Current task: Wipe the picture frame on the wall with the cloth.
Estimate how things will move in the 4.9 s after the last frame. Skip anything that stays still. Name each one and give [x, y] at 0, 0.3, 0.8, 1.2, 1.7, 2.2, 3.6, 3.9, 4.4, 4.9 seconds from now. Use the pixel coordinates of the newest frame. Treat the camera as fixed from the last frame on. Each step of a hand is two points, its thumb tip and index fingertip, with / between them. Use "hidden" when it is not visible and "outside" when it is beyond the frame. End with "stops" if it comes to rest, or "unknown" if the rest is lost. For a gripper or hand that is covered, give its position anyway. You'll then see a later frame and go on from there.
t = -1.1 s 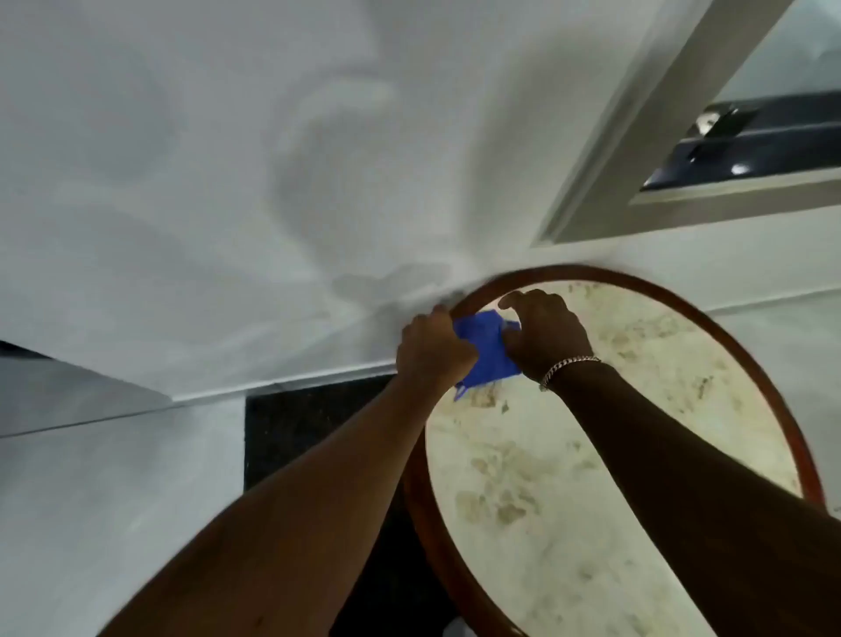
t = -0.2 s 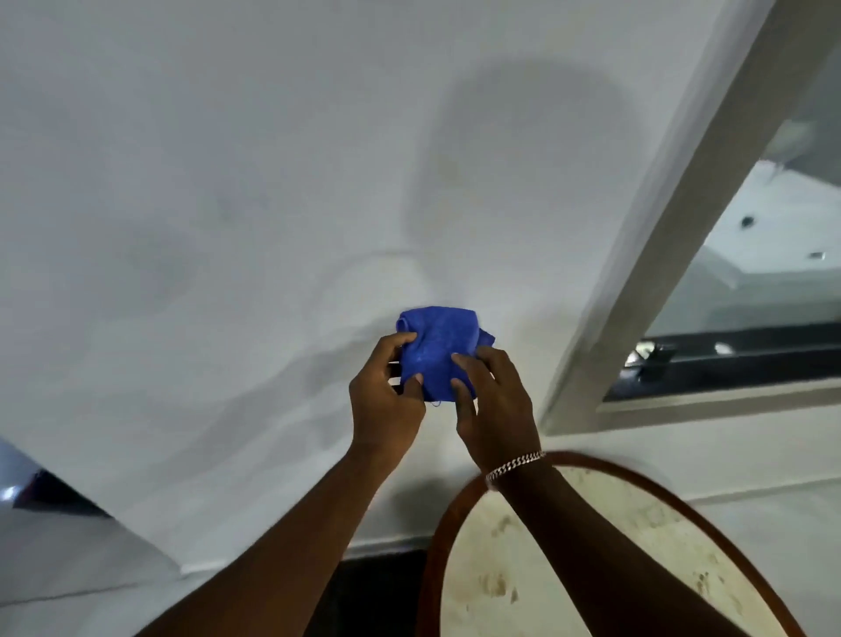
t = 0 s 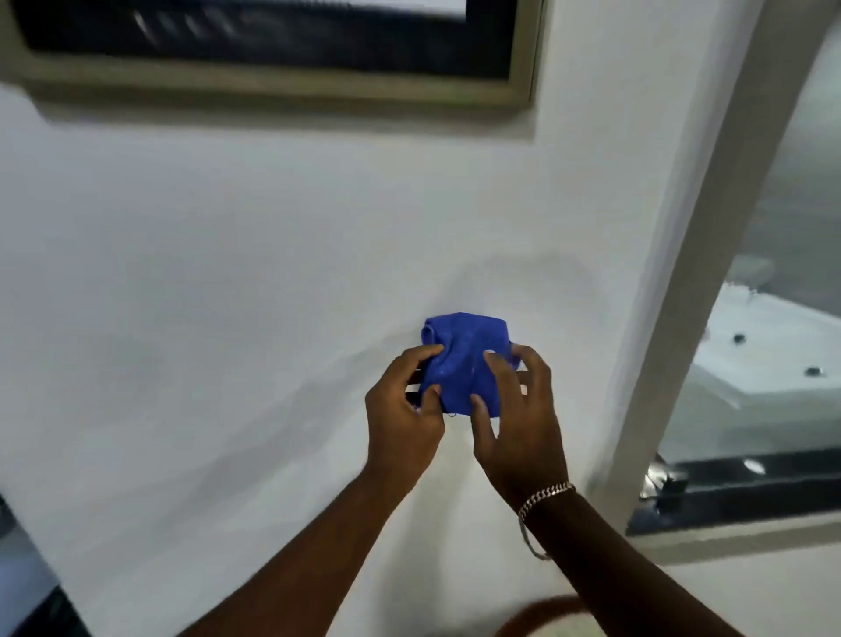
blue cloth: [467, 363] [465, 150] [443, 55] [450, 64] [427, 68] [385, 53] [351, 58] [337, 58] [299, 68] [250, 63]
left hand: [433, 380]/[436, 344] [423, 167]/[442, 126] outside outside outside outside outside outside outside outside
right hand: [473, 390]/[490, 344] [463, 211]/[494, 119] [403, 92]/[448, 33] [411, 62]/[442, 45] [385, 78]/[412, 48] [341, 68]/[368, 24] [320, 61]/[349, 33] [307, 48]/[339, 37] [256, 60]/[298, 34] [202, 56]/[246, 37]

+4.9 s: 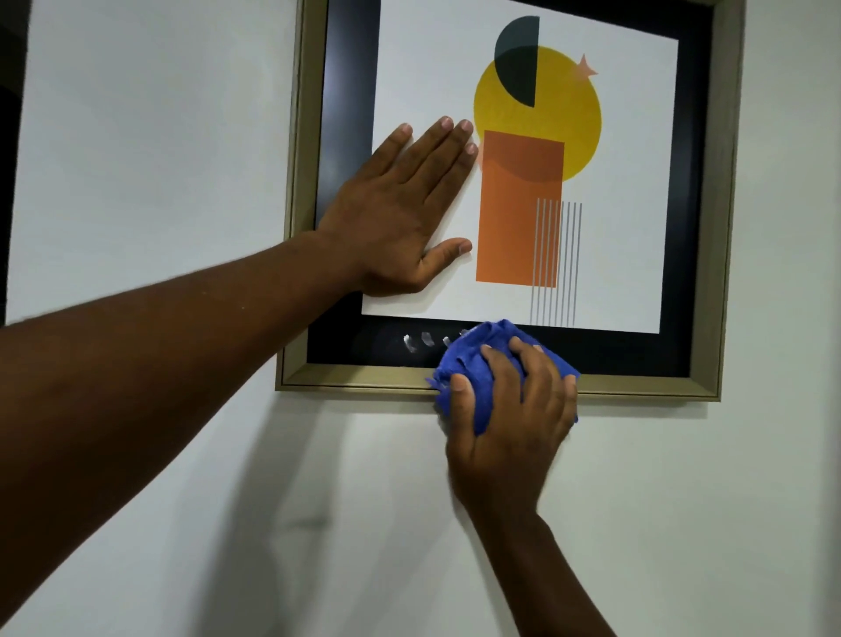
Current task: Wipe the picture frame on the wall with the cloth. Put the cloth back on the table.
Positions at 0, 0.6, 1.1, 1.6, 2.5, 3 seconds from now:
blue cloth: [502, 376] [471, 375] [401, 365] [492, 376] outside outside
left hand: [468, 239]/[469, 139] [465, 240]/[465, 141] [465, 239]/[462, 141] [444, 254]/[441, 175] outside outside
right hand: [464, 371]/[490, 350] [426, 371]/[452, 351] [354, 351]/[373, 328] [449, 368]/[453, 367] outside outside

